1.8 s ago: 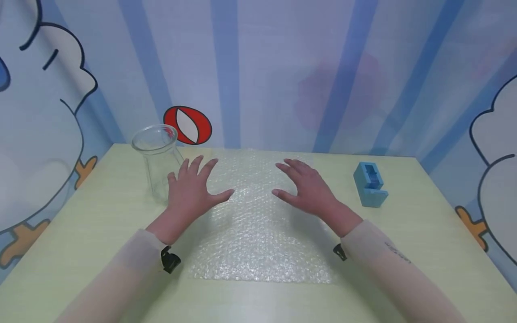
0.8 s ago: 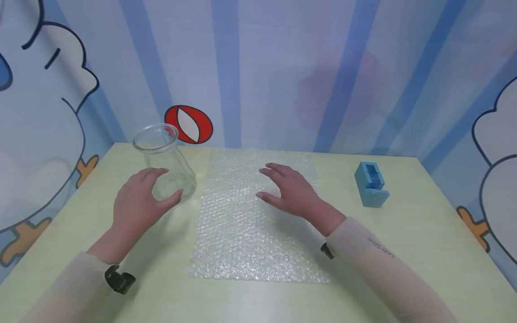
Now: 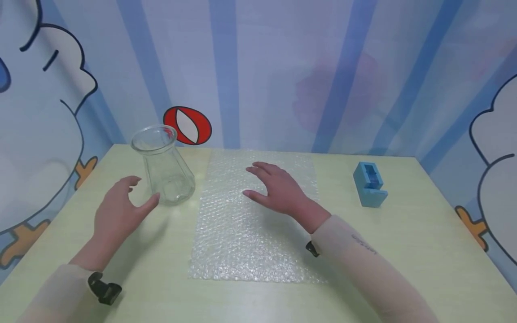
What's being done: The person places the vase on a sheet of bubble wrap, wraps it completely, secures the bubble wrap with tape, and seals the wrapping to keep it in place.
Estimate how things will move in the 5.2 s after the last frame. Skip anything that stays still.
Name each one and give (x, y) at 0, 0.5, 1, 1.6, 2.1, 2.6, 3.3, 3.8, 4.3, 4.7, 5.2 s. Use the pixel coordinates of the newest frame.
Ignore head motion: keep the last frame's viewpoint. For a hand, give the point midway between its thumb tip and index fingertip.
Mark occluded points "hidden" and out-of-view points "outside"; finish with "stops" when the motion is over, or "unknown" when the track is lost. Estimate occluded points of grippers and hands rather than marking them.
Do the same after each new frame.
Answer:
clear glass vase: (164, 166) (164, 166) (164, 166) (164, 165) (165, 165) (164, 163) (181, 159) (195, 165) (211, 173) (221, 177) (231, 181)
left hand: (157, 185) (158, 178) (163, 171) (172, 171) (173, 171) (168, 170) (183, 165) (190, 172) (201, 176) (211, 178) (224, 180)

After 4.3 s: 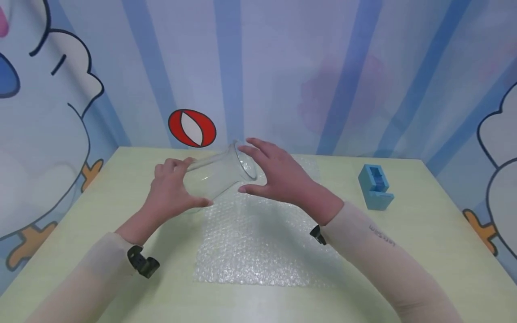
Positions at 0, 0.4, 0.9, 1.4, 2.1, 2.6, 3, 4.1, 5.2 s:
clear glass vase: (217, 175) (227, 179) (236, 184) (245, 184) (254, 189) (261, 211) (261, 219) stops
left hand: (206, 179) (216, 181) (229, 183) (238, 183) (247, 187) (255, 208) (255, 216) (257, 217) (245, 230)
right hand: (242, 167) (240, 172) (243, 182) (251, 183) (263, 189) (269, 209) (270, 217) stops

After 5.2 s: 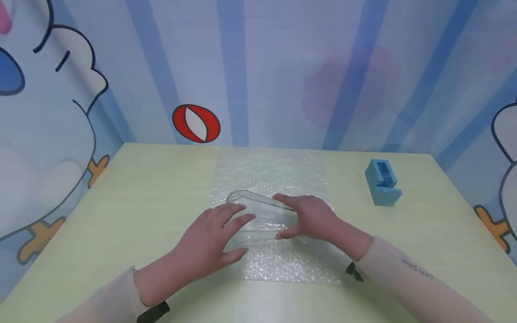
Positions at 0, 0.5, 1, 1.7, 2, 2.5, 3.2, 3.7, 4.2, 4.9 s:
bubble wrap sheet: (270, 212) (270, 212) (270, 212) (270, 212) (269, 212) (270, 206) (271, 201) (271, 196) stops
left hand: (249, 227) (258, 258) (261, 265) (260, 262) (265, 256) (256, 233) (261, 209) (263, 200) (262, 199) (261, 203)
right hand: (274, 213) (274, 212) (274, 212) (274, 212) (274, 212) (275, 211) (277, 207) (276, 227) (269, 210) (267, 214)

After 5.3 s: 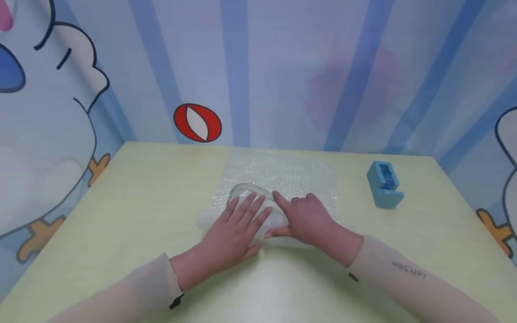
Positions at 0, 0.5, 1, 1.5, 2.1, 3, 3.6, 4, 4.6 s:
clear glass vase: (270, 211) (270, 208) (268, 220) (268, 219) (269, 216) (270, 211) (269, 223) stops
bubble wrap sheet: (275, 200) (276, 199) (274, 209) (276, 208) (275, 205) (275, 203) (273, 216) stops
right hand: (270, 211) (270, 208) (272, 216) (280, 210) (283, 218) (279, 209) (277, 218) (277, 216) (282, 220)

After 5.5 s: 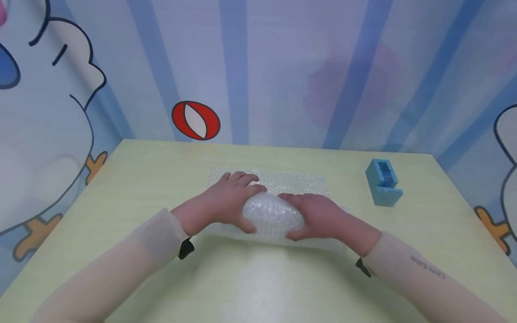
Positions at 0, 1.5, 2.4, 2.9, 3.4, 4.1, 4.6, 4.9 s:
clear glass vase: (268, 214) (269, 210) (269, 204) (269, 202) stops
left hand: (260, 207) (258, 205) (260, 197) (261, 194) stops
right hand: (282, 212) (282, 208) (286, 204) (286, 198) (285, 201) (289, 195) (293, 193) (287, 200)

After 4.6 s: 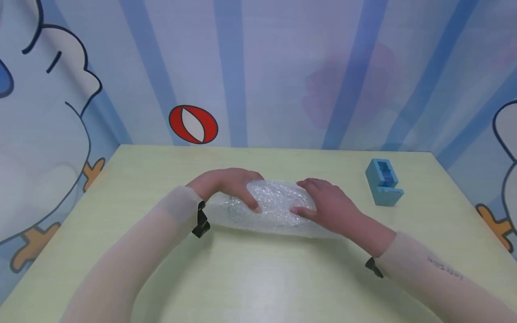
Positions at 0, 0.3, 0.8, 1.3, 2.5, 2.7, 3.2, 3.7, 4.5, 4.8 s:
bubble wrap sheet: (276, 208) (277, 207) (278, 206) (278, 205) (275, 200) (274, 199) (275, 200) (274, 198) stops
left hand: (263, 195) (263, 195) (263, 193) (263, 192) (262, 181) (262, 181) (261, 178) (264, 175) (262, 194) (261, 193)
right hand: (292, 195) (287, 202) (284, 208) (285, 205) (285, 197) (284, 196) (284, 194) (284, 192) stops

